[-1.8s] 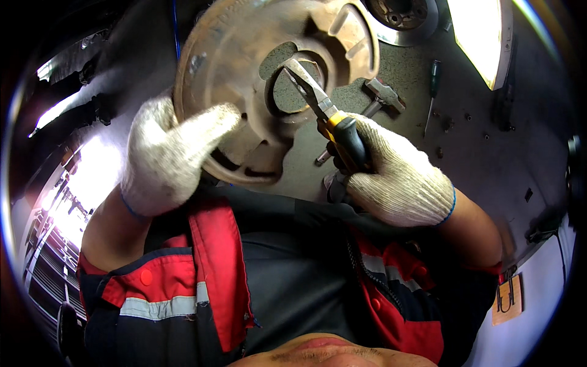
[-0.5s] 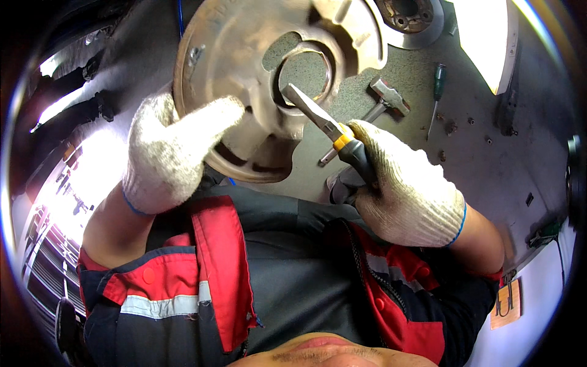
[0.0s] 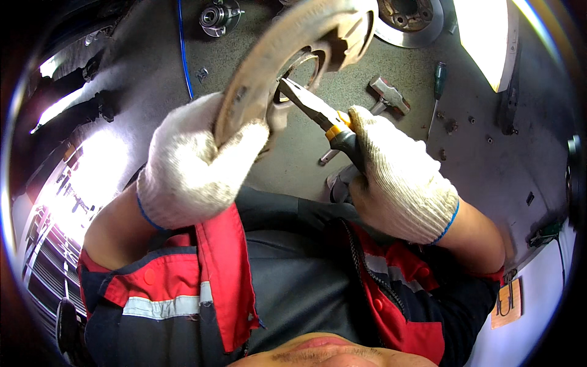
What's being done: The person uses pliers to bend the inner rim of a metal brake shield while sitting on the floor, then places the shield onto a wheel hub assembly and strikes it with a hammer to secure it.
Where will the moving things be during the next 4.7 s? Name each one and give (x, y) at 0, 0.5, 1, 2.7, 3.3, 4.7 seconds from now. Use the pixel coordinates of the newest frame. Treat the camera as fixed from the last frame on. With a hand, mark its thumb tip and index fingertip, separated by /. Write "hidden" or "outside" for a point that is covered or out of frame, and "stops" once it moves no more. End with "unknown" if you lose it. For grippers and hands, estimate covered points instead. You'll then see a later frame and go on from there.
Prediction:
rusty metal brake shield: (286, 69) (283, 67) (283, 71) (270, 82) (285, 69) (283, 64)
pliers with yellow and black handles: (334, 127) (330, 121) (326, 126) (321, 128) (330, 119) (340, 110)
left hand: (260, 127)/(272, 105) (247, 127)/(265, 104) (250, 132)/(269, 104) (247, 117)/(253, 102) (263, 138)/(265, 126) (268, 135)/(268, 115)
right hand: (369, 172)/(357, 117) (360, 165)/(348, 113) (358, 161)/(347, 115) (363, 154)/(339, 103) (359, 150)/(345, 107) (385, 156)/(376, 123)

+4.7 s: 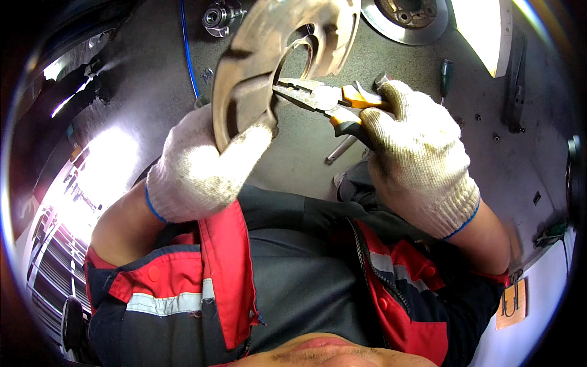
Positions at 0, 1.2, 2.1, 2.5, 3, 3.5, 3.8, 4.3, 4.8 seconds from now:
rusty metal brake shield: (280, 60) (276, 63) (282, 68) (268, 63) (286, 68) (288, 69) (296, 85) (269, 64) (273, 71)
pliers with yellow and black handles: (339, 105) (351, 100) (341, 111) (370, 98) (361, 105) (362, 107) (360, 118) (383, 98) (369, 103)
left hand: (266, 130)/(267, 110) (247, 127)/(258, 100) (267, 140)/(275, 120) (239, 119)/(259, 101) (246, 127)/(267, 104) (261, 131)/(276, 115) (270, 136)/(280, 138) (234, 137)/(250, 114) (244, 165)/(258, 119)
right hand: (386, 150)/(376, 117) (390, 133)/(388, 112) (374, 136)/(367, 119) (410, 125)/(406, 105) (402, 132)/(394, 110) (402, 135)/(395, 119) (392, 138)/(394, 126) (425, 120)/(420, 101) (413, 124)/(405, 104)

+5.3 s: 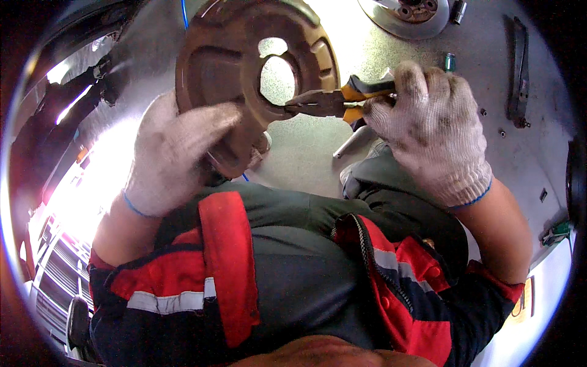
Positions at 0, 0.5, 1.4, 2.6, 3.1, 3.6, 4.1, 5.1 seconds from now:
rusty metal brake shield: (255, 78) (264, 69) (248, 69) (236, 62) (242, 69) (240, 68) (241, 74) (240, 60)
pliers with yellow and black handles: (347, 102) (335, 112) (327, 117) (354, 92) (343, 105) (333, 111) (333, 122) (370, 114)
left hand: (224, 152)/(233, 116) (234, 122)/(247, 105) (214, 116)/(226, 73) (208, 121)/(217, 73) (208, 119)/(220, 71) (200, 123)/(216, 76) (198, 133)/(221, 91) (189, 85)/(185, 54)
right hand: (395, 123)/(384, 106) (372, 133)/(364, 116) (380, 147)/(368, 119) (403, 116)/(392, 91) (393, 122)/(381, 100) (385, 125)/(368, 103) (384, 140)/(370, 122) (420, 162)/(396, 124)

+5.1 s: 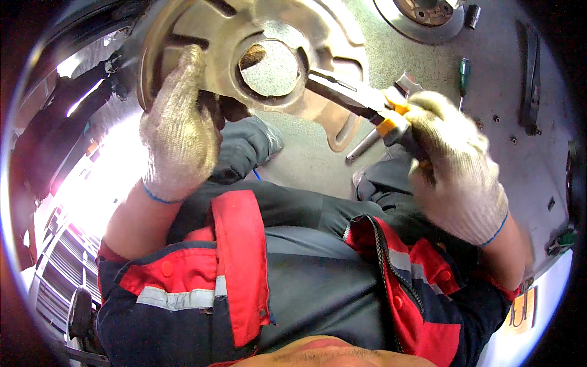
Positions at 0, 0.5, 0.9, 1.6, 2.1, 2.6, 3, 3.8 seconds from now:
rusty metal brake shield: (255, 57) (238, 39) (223, 35) (261, 92) (259, 84) (265, 86) (269, 80) (263, 92)
pliers with yellow and black handles: (381, 112) (332, 137) (353, 126) (365, 127) (368, 124) (366, 118) (368, 109) (369, 130)
left hand: (205, 79)/(202, 49) (192, 80)/(190, 53) (186, 115)/(196, 90) (218, 102)/(226, 84) (218, 100)/(226, 85) (225, 105)/(231, 88) (231, 101)/(236, 87) (196, 121)/(208, 86)
right hand: (429, 161)/(406, 122) (363, 193)/(335, 161) (377, 180)/(360, 141) (395, 159)/(385, 137) (399, 152)/(385, 129) (398, 150)/(386, 128) (396, 142)/(381, 94) (391, 165)/(384, 136)

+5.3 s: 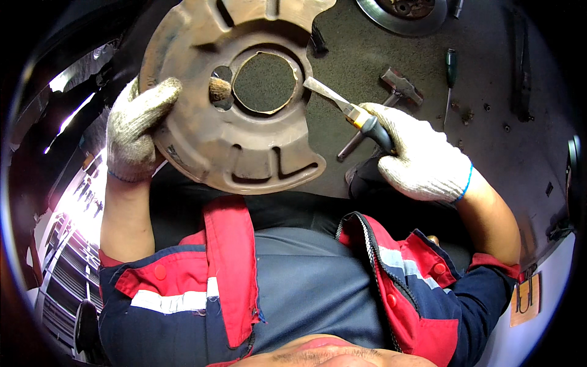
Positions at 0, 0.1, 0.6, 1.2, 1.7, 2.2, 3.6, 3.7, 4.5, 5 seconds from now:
rusty metal brake shield: (237, 90) (236, 90) (235, 89) (231, 91) (239, 90) (242, 87) (269, 71) (275, 69) (357, 75) (364, 101)
pliers with yellow and black handles: (358, 117) (359, 115) (360, 114) (358, 121) (361, 100) (360, 104) (369, 95) (379, 98) (430, 133) (425, 116)
steel hammer: (392, 101) (392, 101) (392, 101) (392, 101) (392, 101) (392, 101) (392, 101) (392, 101) (392, 101) (449, 119)
left hand: (174, 100)/(173, 80) (169, 91)/(175, 75) (177, 102)/(173, 78) (154, 91)/(166, 69) (175, 99)/(170, 73) (196, 120)/(181, 91) (221, 67)/(238, 59) (234, 66)/(249, 59) (334, 75)/(319, 67) (339, 101)/(328, 103)
right hand: (392, 159)/(368, 110) (393, 157)/(369, 109) (395, 156)/(369, 109) (375, 156)/(366, 128) (383, 144)/(374, 121) (373, 149)/(363, 115) (386, 138)/(380, 115) (394, 141)/(387, 121) (423, 162)/(427, 146) (416, 126)/(428, 118)

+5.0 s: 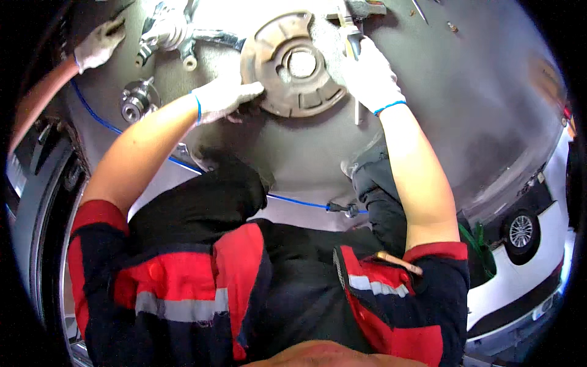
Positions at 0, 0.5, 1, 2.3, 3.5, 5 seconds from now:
rusty metal brake shield: (292, 65) (292, 71) (293, 71) (270, 63) stops
pliers with yellow and black handles: (350, 39) (355, 92) (337, 93) (334, 64) (331, 60) (323, 77)
steel hammer: (360, 28) (369, 53) (369, 53) (402, 27) (446, 141) (415, 104)
left hand: (262, 85)/(260, 91) (266, 88)/(249, 98) (268, 88)/(248, 100) (333, 96)/(337, 79) (327, 97)/(334, 78) (311, 119)/(324, 103)
right hand: (346, 55)/(357, 38) (357, 111)/(347, 98) (346, 88)/(335, 94) (397, 45)/(405, 47) (445, 140)/(405, 138) (411, 105)/(397, 116)

